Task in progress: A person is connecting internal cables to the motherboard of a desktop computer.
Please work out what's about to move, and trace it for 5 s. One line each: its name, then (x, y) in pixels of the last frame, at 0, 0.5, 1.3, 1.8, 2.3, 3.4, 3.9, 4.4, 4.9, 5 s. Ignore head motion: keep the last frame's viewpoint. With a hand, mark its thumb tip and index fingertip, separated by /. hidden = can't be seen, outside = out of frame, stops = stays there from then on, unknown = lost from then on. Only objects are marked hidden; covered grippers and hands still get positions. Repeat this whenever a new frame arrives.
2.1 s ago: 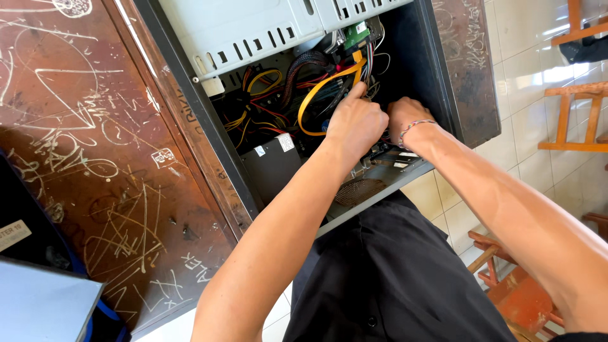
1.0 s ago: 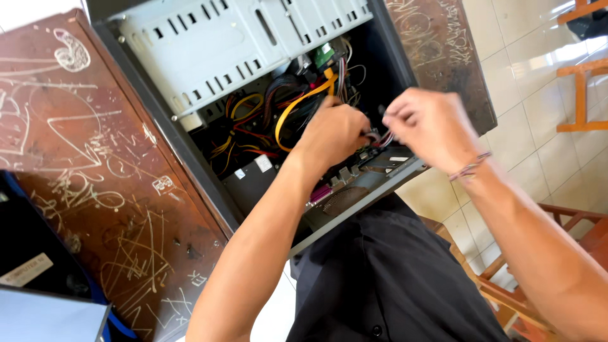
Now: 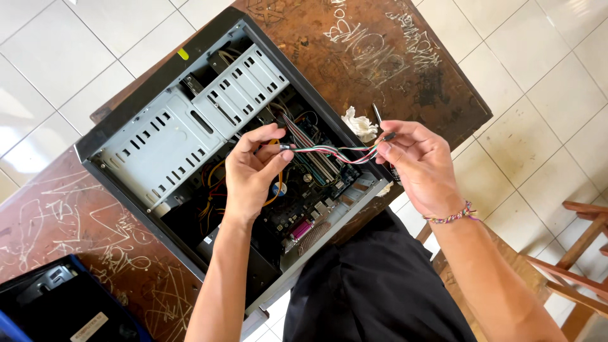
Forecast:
multicolored wire bundle with black connectors: (337, 153) (318, 166) (304, 150) (311, 157) (315, 165) (315, 160) (315, 162) (314, 164) (330, 156) (329, 151)
left hand: (287, 155)/(274, 127) (293, 164)/(278, 133) (302, 167)/(294, 147) (311, 173)/(306, 159) (329, 210)/(337, 204) (327, 199)/(331, 201) (326, 200)/(334, 197) (333, 212)/(338, 204) (345, 186)/(352, 170) (341, 175)/(351, 163)
right hand: (380, 146)/(383, 128) (338, 157)/(338, 140) (312, 172)/(316, 154) (319, 177)/(327, 165) (331, 218)/(340, 204) (331, 215)/(338, 207) (331, 209)/(336, 206) (337, 215)/(348, 210) (354, 188)/(349, 181) (371, 183)/(367, 166)

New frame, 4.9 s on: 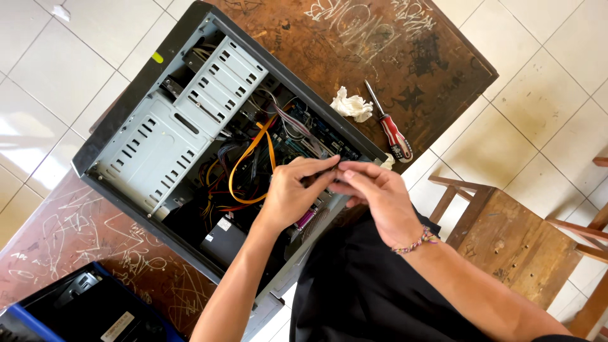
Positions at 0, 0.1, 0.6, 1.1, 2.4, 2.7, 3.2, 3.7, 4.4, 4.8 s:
multicolored wire bundle with black connectors: (315, 144) (314, 138) (296, 124) (297, 125) (300, 120) (301, 111) (299, 112) stops
left hand: (333, 173)/(338, 156) (330, 162)/(339, 148) (334, 152)/(342, 157) (352, 150)/(352, 153) (349, 147)/(344, 157) (351, 139)/(349, 144) (351, 150)/(346, 147) (344, 141)/(343, 143) (348, 146)/(347, 149) (347, 148)/(345, 145)
right hand: (343, 174)/(338, 167) (360, 167)/(356, 150) (380, 162)/(387, 140) (378, 168)/(388, 147) (413, 183)/(394, 154) (414, 180)/(396, 152) (409, 180)/(394, 152) (411, 175)/(394, 147) (406, 169)/(395, 145) (399, 170)/(390, 147)

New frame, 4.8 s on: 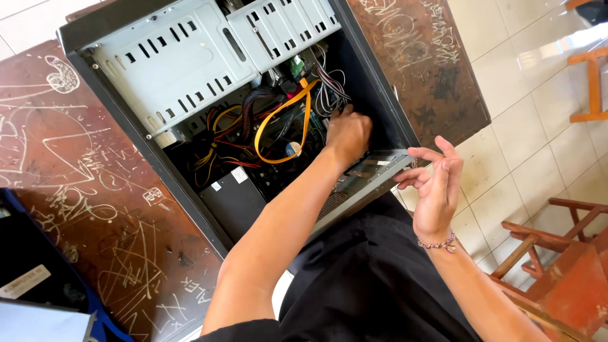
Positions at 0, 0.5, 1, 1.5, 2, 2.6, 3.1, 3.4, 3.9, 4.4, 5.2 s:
multicolored wire bundle with black connectors: (330, 95) (332, 94) (329, 89) (330, 90) (342, 90) (357, 100) (352, 99) (355, 95) (359, 96) (355, 94) (359, 101)
left hand: (366, 141)/(363, 138) (363, 136)/(365, 138) (370, 142)/(366, 140) (335, 128)/(341, 127) (355, 123)/(369, 103) (356, 132)/(355, 117) (354, 131)/(350, 120) (364, 138)/(360, 119) (372, 141)/(366, 127) (367, 138)/(363, 127) (358, 136)/(361, 124)
right hand: (449, 163)/(440, 141) (454, 153)/(442, 133) (452, 150)/(440, 133) (396, 122)/(396, 108) (381, 132)/(372, 102) (367, 139)/(366, 103) (367, 137)/(361, 125) (371, 134)/(366, 126) (371, 140)/(366, 125) (369, 138)/(367, 131) (376, 144)/(373, 129)

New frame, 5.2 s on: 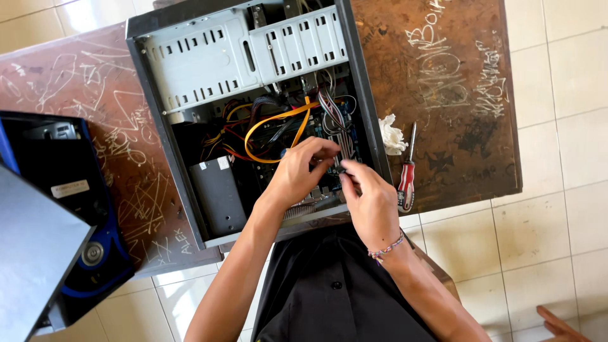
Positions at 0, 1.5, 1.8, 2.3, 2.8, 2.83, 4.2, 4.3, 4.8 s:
multicolored wire bundle with black connectors: (340, 131) (329, 122) (329, 115) (332, 112) (331, 111) (331, 111) (328, 108) stops
left hand: (332, 162)/(337, 152) (350, 175)/(348, 176) (344, 153)/(340, 155) (351, 147)/(352, 142) (356, 150)/(355, 144) (357, 150)/(355, 145) (357, 154)/(352, 153) (357, 153)/(351, 153) (358, 149)/(355, 147)
right hand: (343, 174)/(343, 160) (358, 175)/(356, 172) (347, 174)/(342, 170) (350, 176)/(344, 169) stops

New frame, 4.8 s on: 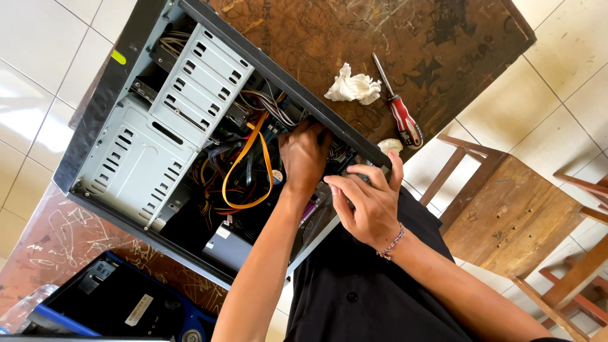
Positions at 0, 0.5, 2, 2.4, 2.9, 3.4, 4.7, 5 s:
left hand: (332, 133)/(328, 131) (326, 132)/(327, 139) (327, 124)/(320, 128) (323, 123)/(320, 127) (325, 123)/(320, 126) (325, 124)/(320, 127) (322, 125)/(317, 127) (322, 115)/(321, 128)
right hand: (337, 184)/(327, 180) (337, 185)/(328, 182) (313, 203)/(315, 193) stops

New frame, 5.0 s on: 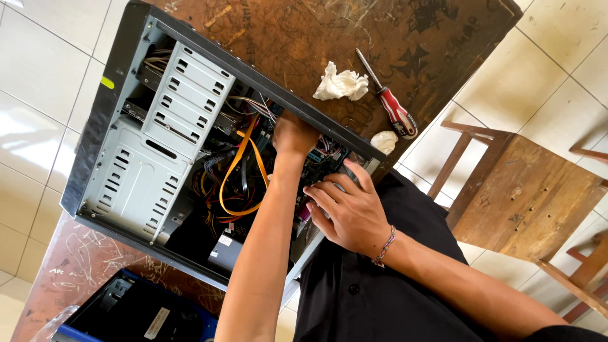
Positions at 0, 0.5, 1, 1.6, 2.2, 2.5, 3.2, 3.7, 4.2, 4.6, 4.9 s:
multicolored wire bundle with black connectors: (262, 108) (263, 109) (265, 110) (272, 115) stops
left hand: (312, 115)/(312, 128) (312, 130)/(312, 132) (314, 128)/(313, 125) (316, 136)/(317, 133) (323, 135)/(320, 131) stops

